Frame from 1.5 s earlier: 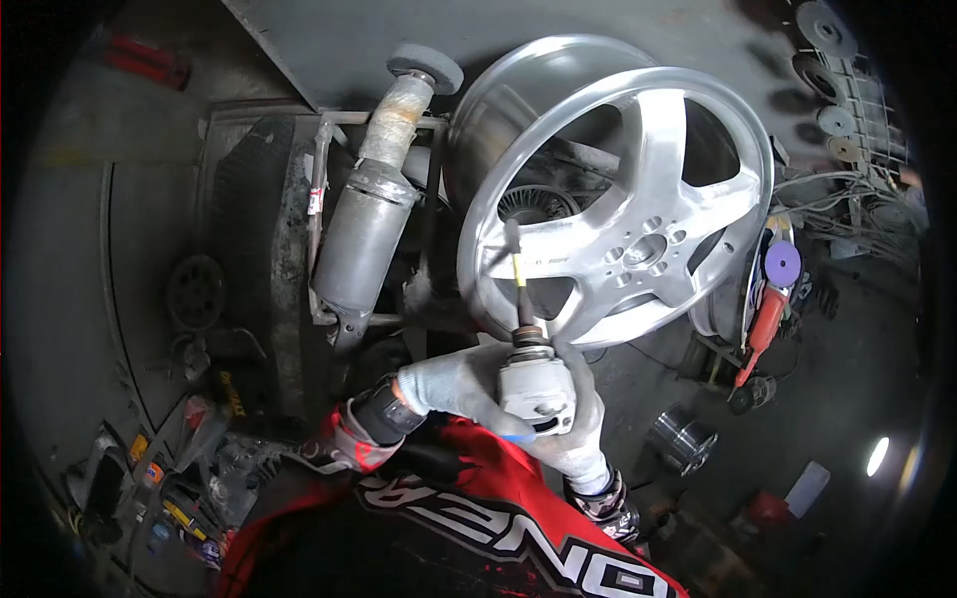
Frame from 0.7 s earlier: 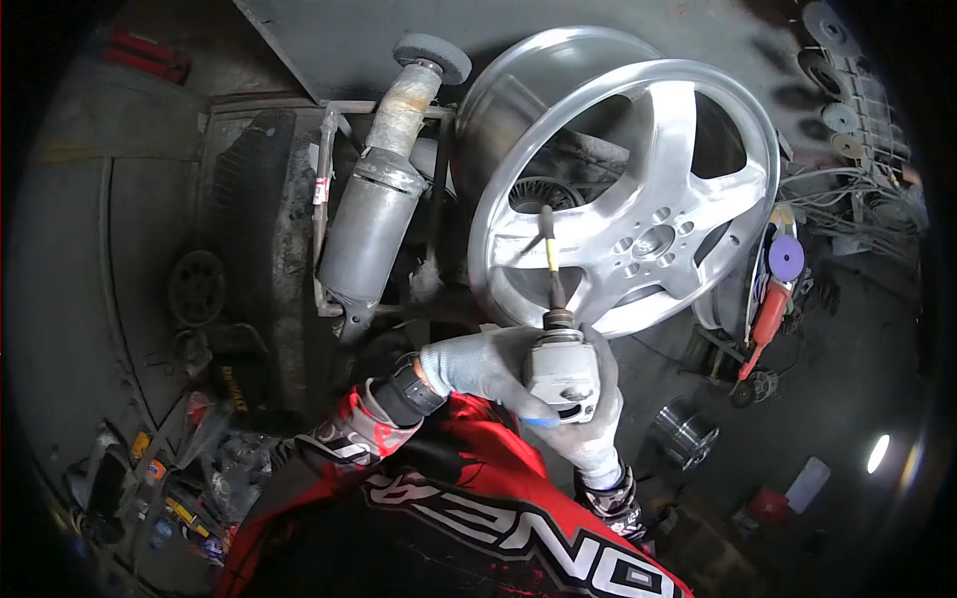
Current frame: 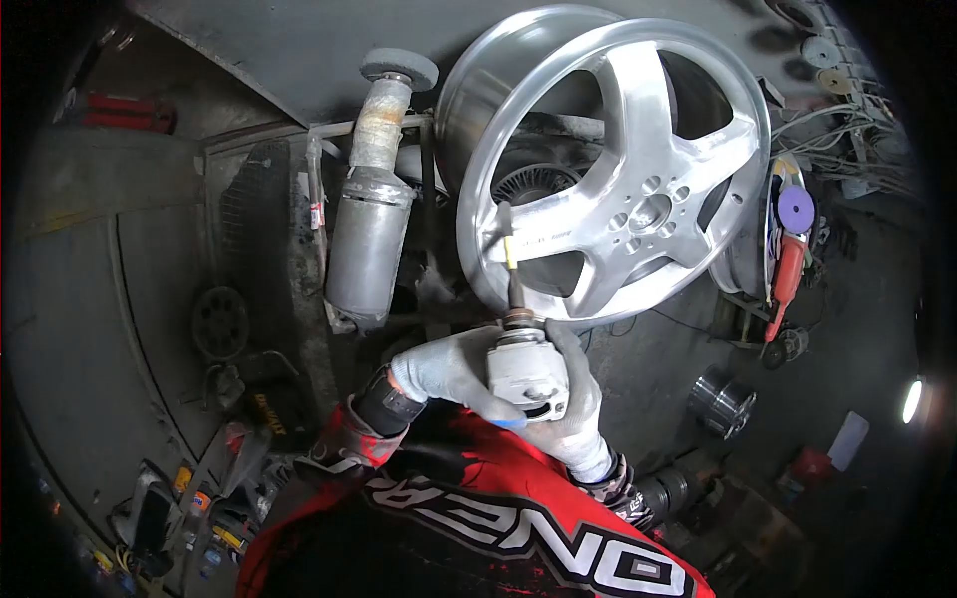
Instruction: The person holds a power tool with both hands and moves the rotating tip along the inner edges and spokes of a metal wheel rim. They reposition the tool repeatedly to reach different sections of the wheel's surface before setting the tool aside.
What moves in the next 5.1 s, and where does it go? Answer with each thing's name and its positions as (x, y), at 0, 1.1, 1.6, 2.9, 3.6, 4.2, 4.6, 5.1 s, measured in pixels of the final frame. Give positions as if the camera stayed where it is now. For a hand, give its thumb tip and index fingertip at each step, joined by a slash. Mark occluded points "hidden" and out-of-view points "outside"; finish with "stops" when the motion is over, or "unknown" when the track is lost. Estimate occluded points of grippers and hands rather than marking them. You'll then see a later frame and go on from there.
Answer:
green angle grinder with long sanding tip: (526, 368) (526, 367) (509, 367) (539, 373) (582, 362) (513, 394) (592, 362) (537, 387)
left hand: (513, 426)/(552, 368) (513, 421)/(544, 384) (501, 418)/(537, 380) (514, 423)/(557, 375) (564, 410)/(597, 366) (502, 444)/(537, 393) (579, 411)/(606, 362) (521, 434)/(553, 376)
right hand: (500, 394)/(555, 322) (492, 400)/(556, 325) (478, 401)/(541, 322) (503, 394)/(565, 328) (546, 385)/(607, 323) (499, 406)/(536, 345) (564, 377)/(612, 318) (518, 398)/(558, 340)

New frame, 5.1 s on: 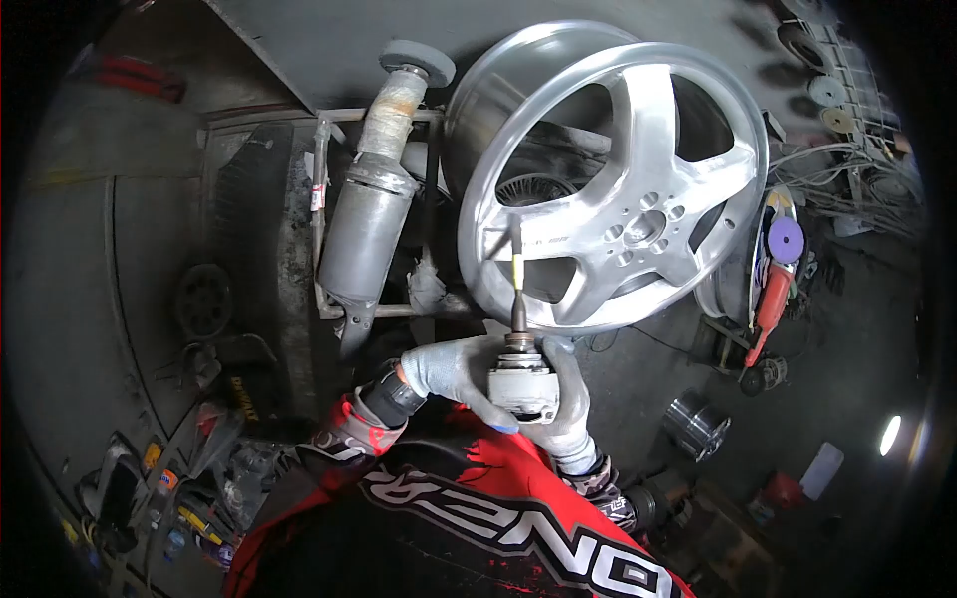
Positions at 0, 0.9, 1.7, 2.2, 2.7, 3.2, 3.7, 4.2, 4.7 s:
green angle grinder with long sanding tip: (523, 386) (512, 384) (507, 380) (512, 379) (566, 361) (553, 365) (544, 365) (580, 350) (587, 341)
left hand: (505, 431)/(539, 376) (501, 435)/(535, 386) (496, 428)/(528, 389) (500, 427)/(529, 391) (552, 407)/(578, 371) (542, 413)/(568, 372) (541, 411)/(567, 364) (575, 399)/(595, 349) (587, 387)/(602, 345)
right hand: (502, 396)/(548, 340) (487, 405)/(541, 340) (472, 406)/(539, 343) (473, 403)/(539, 338) (517, 394)/(592, 326) (507, 402)/(577, 328) (508, 398)/(570, 322) (534, 386)/(600, 312) (541, 379)/(608, 307)

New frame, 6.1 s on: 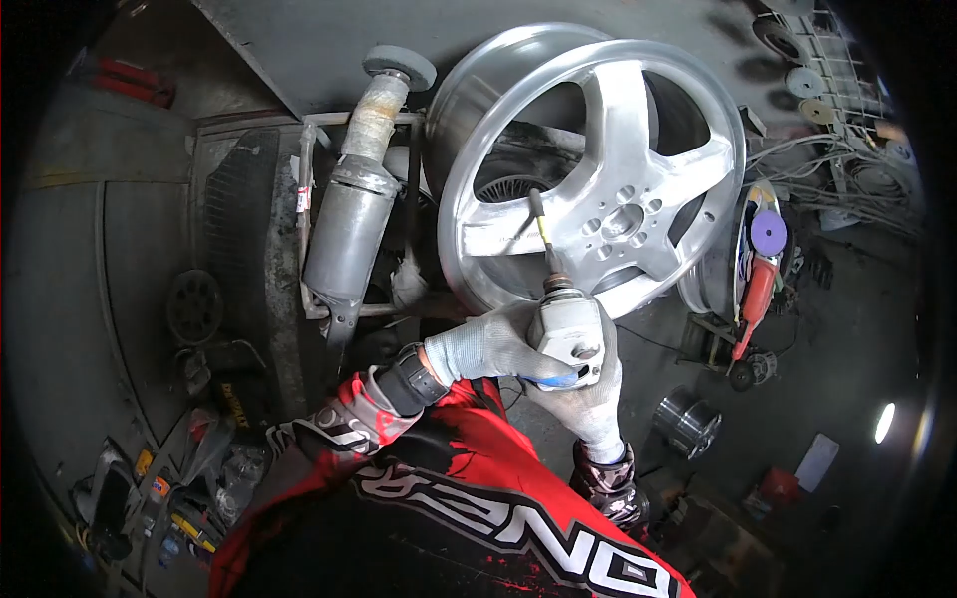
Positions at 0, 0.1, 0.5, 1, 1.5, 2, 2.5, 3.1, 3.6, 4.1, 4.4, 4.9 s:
green angle grinder with long sanding tip: (570, 329) (556, 333) (598, 355) (641, 466) (596, 483) outside outside (445, 479) (386, 421) (353, 361) (369, 368) (419, 377)
left hand: (563, 376)/(583, 334) (554, 382)/(574, 341) (573, 404)/(595, 326) (548, 497)/(557, 433) (526, 524)/(522, 470) (357, 561)/(383, 537) (278, 541)/(309, 523) (432, 446)/(467, 426) (475, 436)/(483, 431) (443, 378)/(422, 381) (454, 379)/(439, 375) (516, 370)/(488, 369)
right hand: (520, 372)/(586, 299) (511, 373)/(575, 297) (523, 400)/(603, 335) (677, 498)/(681, 416) (639, 489)/(614, 438) outside/(618, 589) outside (481, 500)/(536, 472) (426, 440)/(499, 456) (376, 368)/(443, 407) (400, 370)/(462, 402) (471, 373)/(500, 384)

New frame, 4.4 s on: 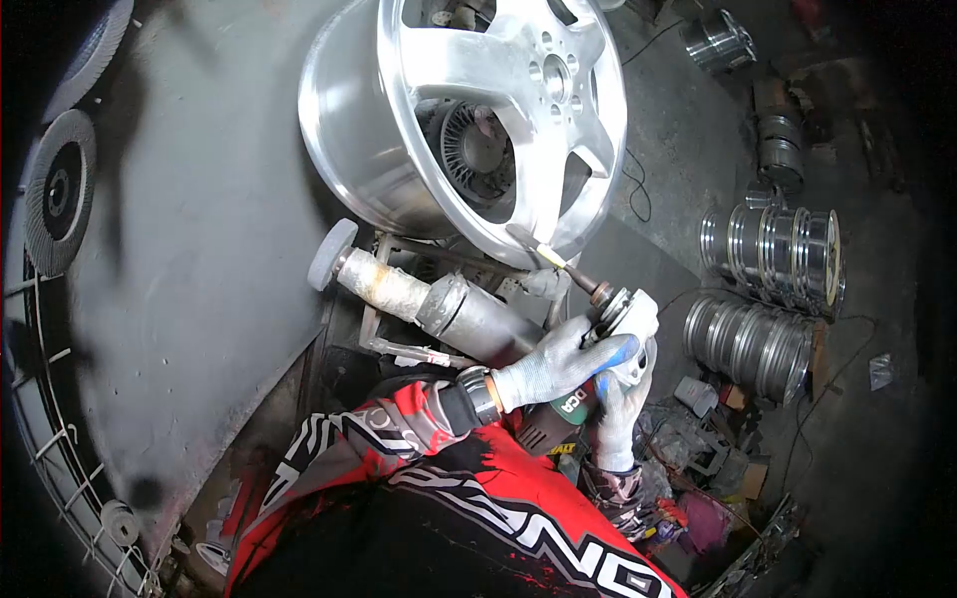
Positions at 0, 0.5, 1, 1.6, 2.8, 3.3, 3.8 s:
green angle grinder with long sanding tip: (583, 389) (608, 353) (605, 366) (599, 381) (597, 386) (592, 383) (591, 380)
left hand: (626, 343)/(615, 336) (646, 287)/(631, 292) (645, 294)/(640, 297) (638, 308)/(619, 318) (641, 319)/(623, 323) (635, 318)/(619, 314) (636, 327)/(623, 307)
right hand: (598, 375)/(643, 322) (628, 319)/(647, 283) (643, 323)/(643, 293) (634, 338)/(636, 307) (624, 349)/(643, 311) (622, 343)/(642, 309) (619, 340)/(640, 304)

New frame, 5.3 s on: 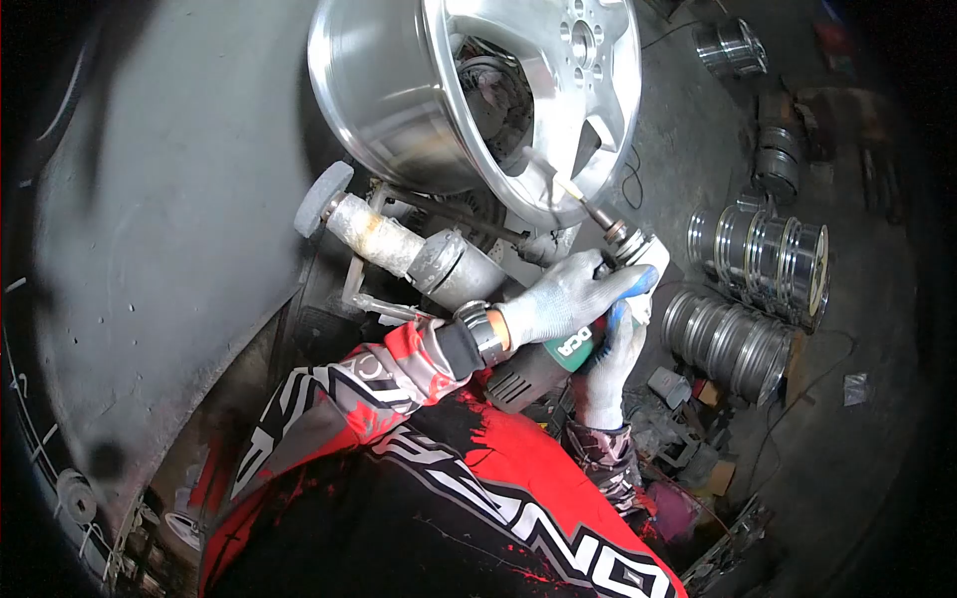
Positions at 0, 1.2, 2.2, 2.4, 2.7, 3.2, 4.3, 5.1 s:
green angle grinder with long sanding tip: (579, 338) (571, 336) (570, 344) (572, 341) (573, 341) (564, 350) (536, 351) (548, 347)
left hand: (630, 280)/(614, 274) (631, 286)/(624, 270) (626, 278)/(599, 283) (638, 282)/(601, 282) (618, 288)/(627, 275) (621, 297)/(606, 287) (589, 321)/(598, 299) (608, 323)/(587, 288)
right hand: (621, 300)/(623, 274) (610, 297)/(623, 270) (611, 305)/(616, 279) (614, 306)/(621, 280) (623, 303)/(620, 275) (610, 312)/(608, 287) (583, 322)/(582, 298) (598, 314)/(591, 288)

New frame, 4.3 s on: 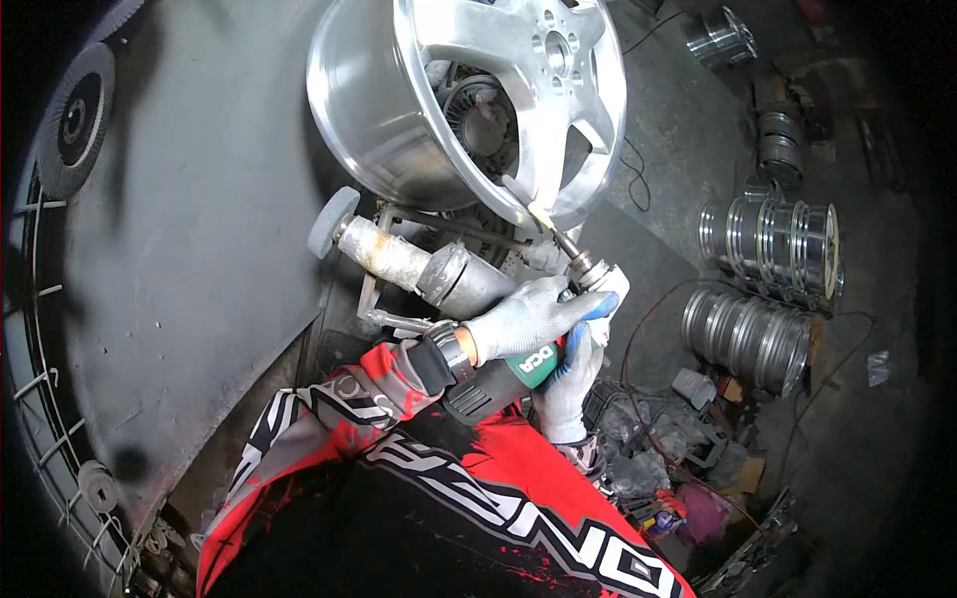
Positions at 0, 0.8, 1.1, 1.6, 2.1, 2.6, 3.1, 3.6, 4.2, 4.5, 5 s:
green angle grinder with long sanding tip: (541, 356) (552, 351) (559, 346) (558, 354) (542, 357) (574, 329) (581, 331) (578, 344) stops
left hand: (590, 321)/(599, 299) (609, 321)/(588, 290) (596, 290)/(601, 286) (608, 301)/(584, 290) (588, 300)/(576, 302) (608, 275)/(633, 240) (634, 283)/(623, 259) (620, 284)/(623, 273) (615, 280)/(620, 263) (627, 270)/(607, 267) (635, 266)/(609, 274)
right hand: (585, 323)/(584, 300) (600, 314)/(591, 290) (606, 307)/(601, 282) (602, 315)/(598, 292) (574, 323)/(596, 298) (619, 287)/(611, 265) (623, 290)/(612, 268) (619, 299)/(611, 274) (625, 294)/(611, 270) stops

